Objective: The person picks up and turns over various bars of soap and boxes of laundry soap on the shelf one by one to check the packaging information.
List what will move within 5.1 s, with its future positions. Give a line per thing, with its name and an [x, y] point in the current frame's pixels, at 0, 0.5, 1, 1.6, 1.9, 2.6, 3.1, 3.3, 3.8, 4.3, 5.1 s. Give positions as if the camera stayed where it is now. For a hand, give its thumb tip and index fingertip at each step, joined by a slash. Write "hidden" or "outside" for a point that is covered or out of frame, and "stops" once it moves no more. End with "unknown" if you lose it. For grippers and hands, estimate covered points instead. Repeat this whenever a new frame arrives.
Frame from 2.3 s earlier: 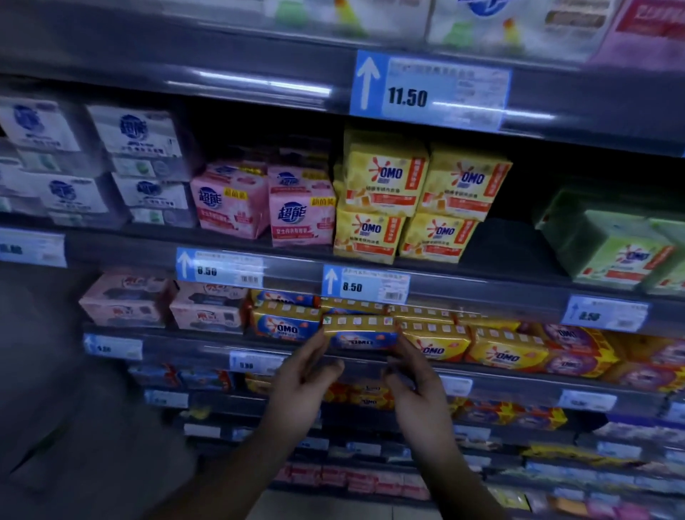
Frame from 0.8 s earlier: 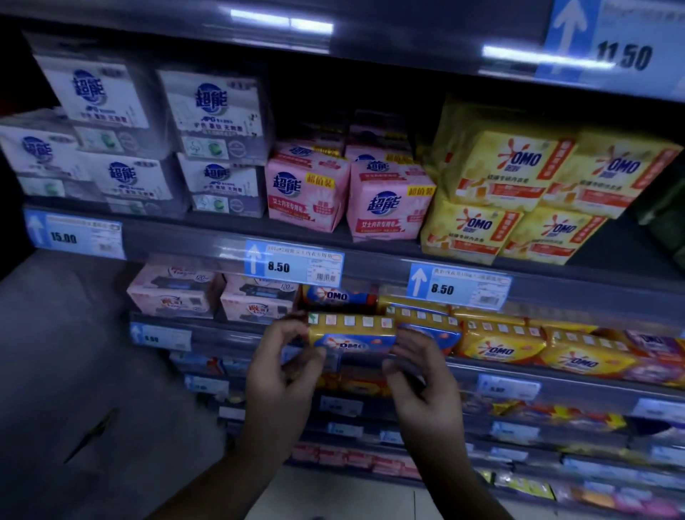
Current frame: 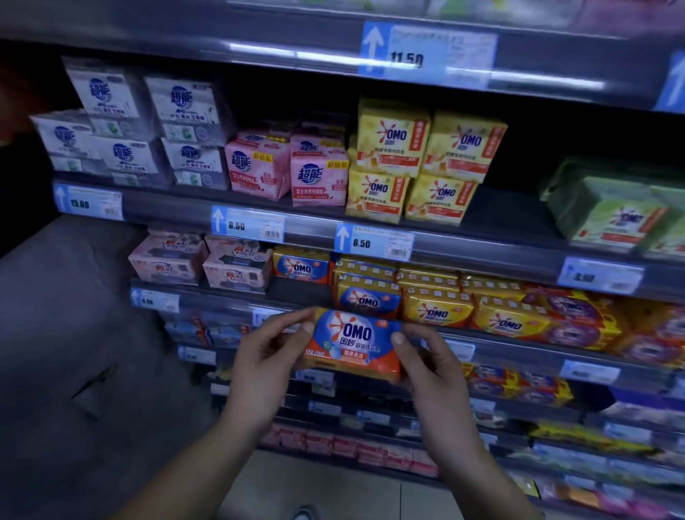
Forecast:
blue and yellow OMO soap bar: [354, 343] [356, 347] [355, 328] [307, 316] [300, 292] [300, 282] stops
pale pink soap box: [238, 269] [238, 269] [238, 269] [238, 269] [238, 269] [238, 269] [238, 269] [232, 265] [277, 302] [345, 375] [247, 343]
left hand: [307, 325]/[314, 310] [318, 332]/[315, 315] [310, 333]/[310, 318] [277, 330]/[266, 316] [267, 314]/[265, 285] [277, 310]/[271, 276] [225, 288]/[204, 248] [220, 284]/[214, 260] [250, 323]/[226, 306] [323, 429]/[301, 359] [190, 346]/[216, 328]
right hand: [397, 337]/[393, 328] [402, 346]/[391, 346] [390, 348]/[393, 325] [345, 337]/[342, 308] [325, 327]/[332, 286] [314, 317]/[316, 291] [234, 304]/[250, 267] [239, 299]/[256, 256] [291, 323]/[303, 320] [376, 428]/[390, 353] [264, 340]/[263, 332]

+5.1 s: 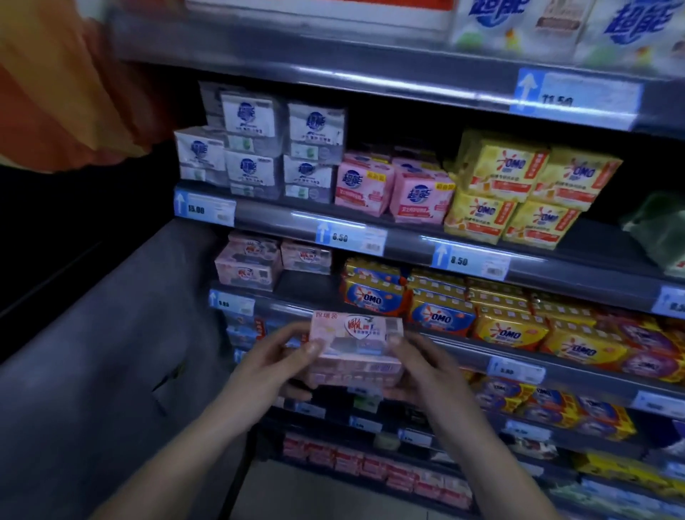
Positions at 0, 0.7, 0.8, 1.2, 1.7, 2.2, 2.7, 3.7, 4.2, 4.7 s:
pale pink soap box: [355, 347] [310, 321] [307, 316] [299, 303] [298, 285] [301, 279] [309, 270] stops
pale pink soap box: [248, 265] [248, 265] [248, 265] [248, 265] [248, 265] [248, 265] [248, 265] [311, 313] [352, 340] [345, 338]
left hand: [317, 345]/[325, 331] [292, 344]/[288, 291] [290, 341]/[286, 291] [305, 324]/[270, 260] [281, 288]/[273, 264] [277, 304]/[270, 276] [230, 288]/[220, 259] [271, 330]/[262, 320] [334, 367]/[314, 300] [316, 346]/[326, 318]
right hand: [388, 344]/[376, 337] [333, 352]/[335, 298] [322, 342]/[326, 288] [329, 328]/[328, 295] [315, 316]/[326, 288] [314, 317]/[317, 291] [262, 305]/[266, 274] [332, 349]/[340, 312] [400, 345]/[389, 325] [338, 360]/[372, 312]

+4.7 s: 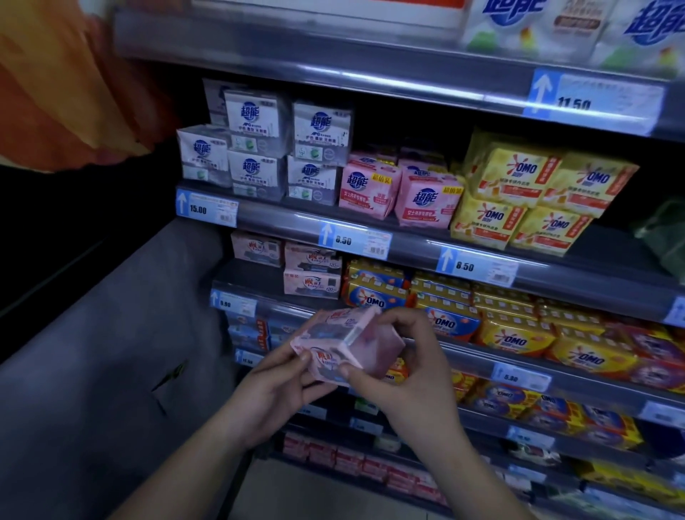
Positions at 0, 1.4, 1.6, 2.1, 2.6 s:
pale pink soap box: [347, 344] [298, 297] [267, 303] [246, 257] [251, 262]
left hand: [317, 352]/[328, 323] [269, 317]/[267, 276] [246, 316]/[242, 286] [228, 276]/[231, 252] [241, 275]/[234, 254]
right hand: [340, 369]/[375, 319] [328, 328]/[327, 298] [292, 328]/[300, 293] [256, 274]/[269, 247] [254, 300]/[269, 270]

